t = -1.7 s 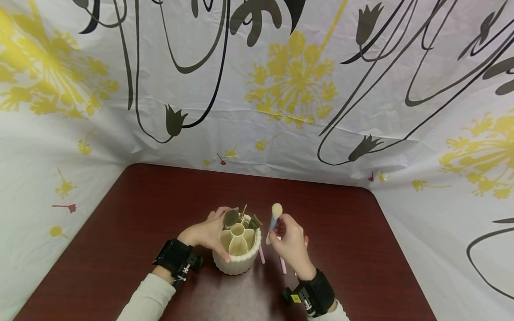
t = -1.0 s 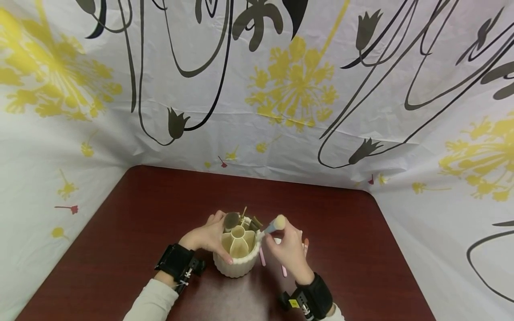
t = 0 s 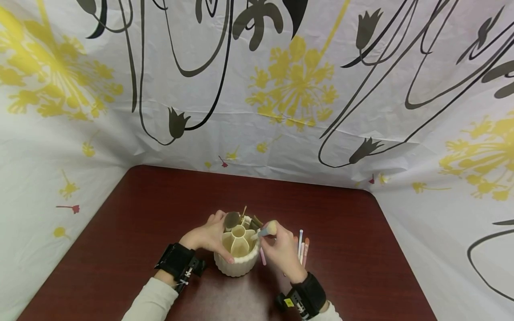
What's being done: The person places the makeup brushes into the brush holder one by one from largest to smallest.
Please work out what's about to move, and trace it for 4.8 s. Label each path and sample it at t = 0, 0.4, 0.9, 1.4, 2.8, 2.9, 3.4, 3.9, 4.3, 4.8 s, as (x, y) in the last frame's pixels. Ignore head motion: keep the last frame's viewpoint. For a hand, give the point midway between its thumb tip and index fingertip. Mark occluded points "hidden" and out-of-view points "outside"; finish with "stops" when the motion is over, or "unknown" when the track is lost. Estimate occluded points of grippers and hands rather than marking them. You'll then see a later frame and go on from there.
blue brush with cream bristles: (263, 233) (261, 234) (257, 236) stops
pink makeup brush: (263, 255) (263, 255) (263, 255) (263, 255) (263, 247) (263, 247) (268, 237) (273, 231) stops
right hand: (264, 235) (262, 237) (261, 238) (264, 235) (266, 249) (266, 249) (272, 243) (278, 238) (278, 234) (271, 234)

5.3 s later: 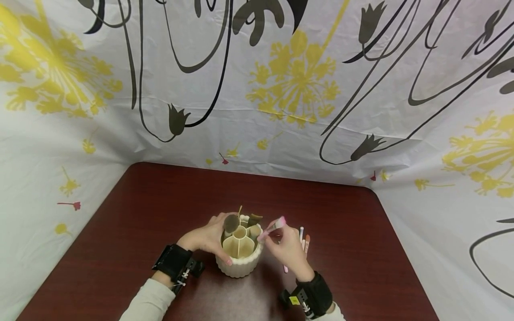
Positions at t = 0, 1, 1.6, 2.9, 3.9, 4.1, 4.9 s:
pink makeup brush: (271, 229) (266, 233) (264, 233) (250, 235) stops
pink makeup brush: (285, 267) (285, 267) (285, 267) (285, 267) (285, 267) (285, 267) (280, 246)
right hand: (267, 235) (263, 240) (263, 241) (269, 236) (282, 237) (284, 239) (285, 251)

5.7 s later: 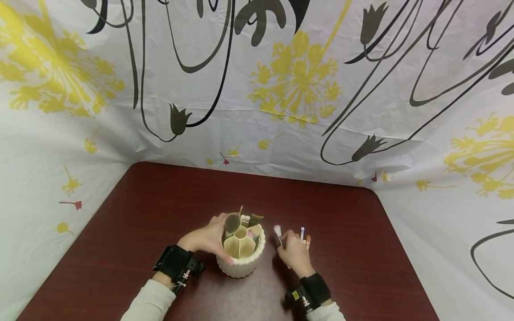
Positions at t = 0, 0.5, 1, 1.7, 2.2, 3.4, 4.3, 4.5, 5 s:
pink makeup brush: (280, 242) (278, 234) (276, 234) (275, 231) (272, 232) (263, 235) (256, 238) stops
right hand: (286, 246) (281, 239) (280, 236) (279, 234) (276, 235) (264, 239) (264, 239) (266, 238) (289, 237)

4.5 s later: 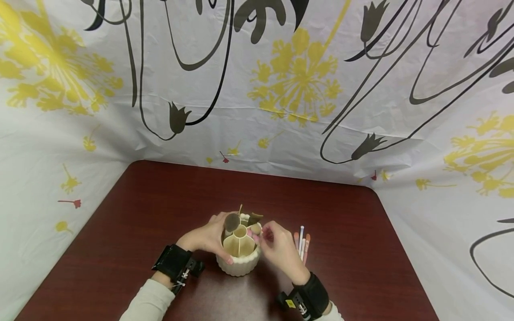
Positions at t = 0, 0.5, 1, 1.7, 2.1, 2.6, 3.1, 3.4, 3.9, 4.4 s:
left hand: (239, 239) (235, 237) (231, 239) (231, 243) (231, 247) stops
right hand: (265, 237) (289, 235) (300, 243) (301, 250) (302, 249) (301, 249) (300, 243) (300, 240) (296, 237) (293, 236)

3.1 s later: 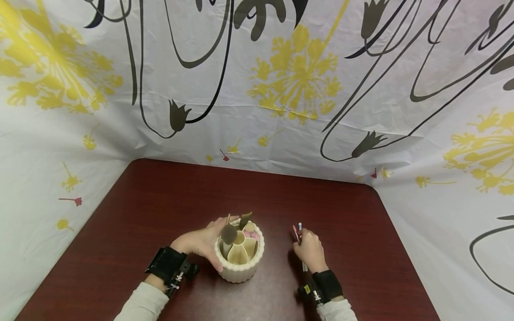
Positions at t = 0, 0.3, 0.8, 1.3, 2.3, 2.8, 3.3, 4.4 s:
slim orange-tipped brush: (297, 237) (297, 235) (293, 233) (291, 231) (273, 236) (265, 240) (261, 243) (255, 244)
right hand: (300, 241) (300, 238) (296, 235) (293, 234) (278, 240) (270, 244) (265, 246) (277, 237)

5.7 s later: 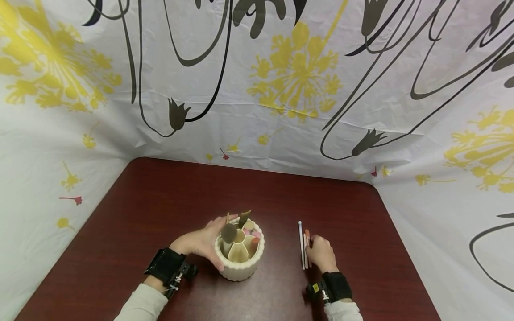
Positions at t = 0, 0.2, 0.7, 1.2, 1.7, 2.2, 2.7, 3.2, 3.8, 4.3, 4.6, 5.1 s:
slim orange-tipped brush: (308, 244) (308, 244) (308, 242) (304, 234) (295, 228) (281, 233) (268, 236) (264, 239) (261, 241) (258, 241) (254, 247) (254, 247)
right hand: (313, 247) (313, 247) (312, 245) (307, 235) (299, 231) (282, 235) (272, 239) (268, 241) (265, 243) (265, 242) (271, 238) (290, 236)

